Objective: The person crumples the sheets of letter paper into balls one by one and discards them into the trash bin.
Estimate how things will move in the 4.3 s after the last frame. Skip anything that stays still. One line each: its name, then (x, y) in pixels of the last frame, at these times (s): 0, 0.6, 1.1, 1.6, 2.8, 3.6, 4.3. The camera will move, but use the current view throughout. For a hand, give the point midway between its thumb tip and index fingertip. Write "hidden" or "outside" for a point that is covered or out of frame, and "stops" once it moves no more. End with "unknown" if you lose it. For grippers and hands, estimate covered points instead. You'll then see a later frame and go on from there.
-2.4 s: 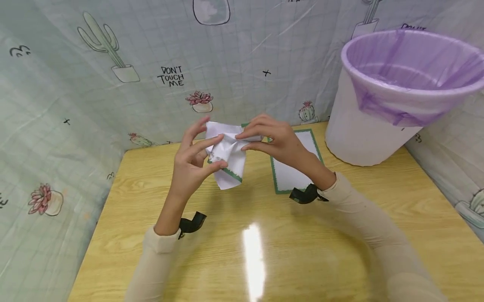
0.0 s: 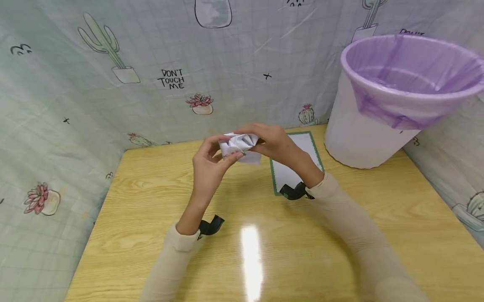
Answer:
green-bordered white letter paper: (241, 146) (230, 140) (235, 133) (232, 128) (225, 153) (235, 139) (237, 138)
left hand: (232, 145) (217, 130) (226, 128) (227, 129) (212, 131) (216, 124) (226, 141)
right hand: (239, 141) (234, 143) (236, 128) (236, 128) (219, 154) (225, 139) (238, 135)

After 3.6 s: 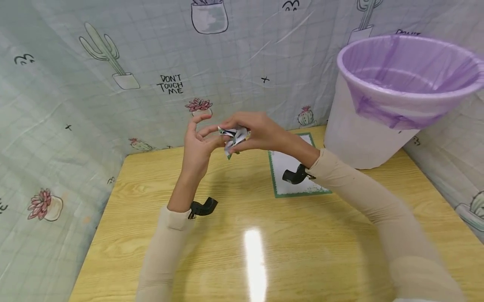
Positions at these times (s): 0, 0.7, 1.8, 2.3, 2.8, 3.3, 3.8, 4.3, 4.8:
left hand: (215, 125) (226, 141) (219, 144) (210, 140) (226, 141) (227, 138) (239, 146) (237, 138) (240, 136)
right hand: (225, 140) (238, 135) (230, 143) (221, 144) (227, 136) (230, 131) (241, 137) (233, 131) (234, 131)

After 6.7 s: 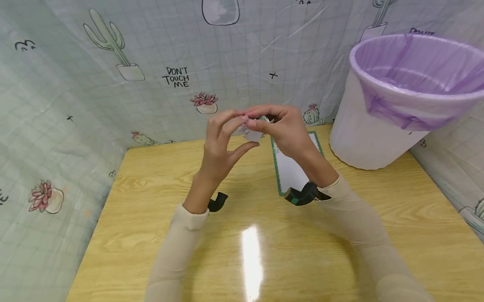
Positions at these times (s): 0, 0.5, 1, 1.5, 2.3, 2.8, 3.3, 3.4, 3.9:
green-bordered white letter paper: (252, 130) (248, 120) (247, 124) (248, 128) (242, 121) (242, 126) (247, 129) (247, 135) (246, 130)
left hand: (250, 128) (244, 116) (241, 114) (250, 127) (237, 120) (246, 123) (246, 130) (246, 134) (250, 129)
right hand: (246, 121) (246, 106) (249, 113) (246, 124) (244, 124) (243, 126) (251, 128) (250, 130) (253, 127)

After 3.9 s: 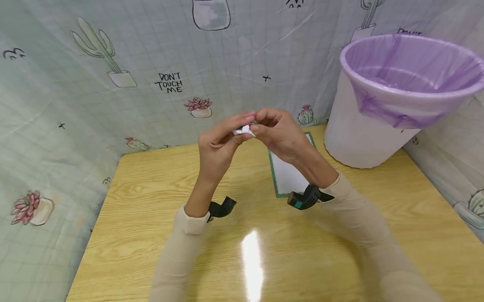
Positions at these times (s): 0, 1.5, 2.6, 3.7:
green-bordered white letter paper: (245, 130) (242, 139) (252, 149) (261, 127)
left hand: (250, 129) (238, 133) (237, 144) (258, 127)
right hand: (252, 127) (239, 141) (256, 153) (259, 124)

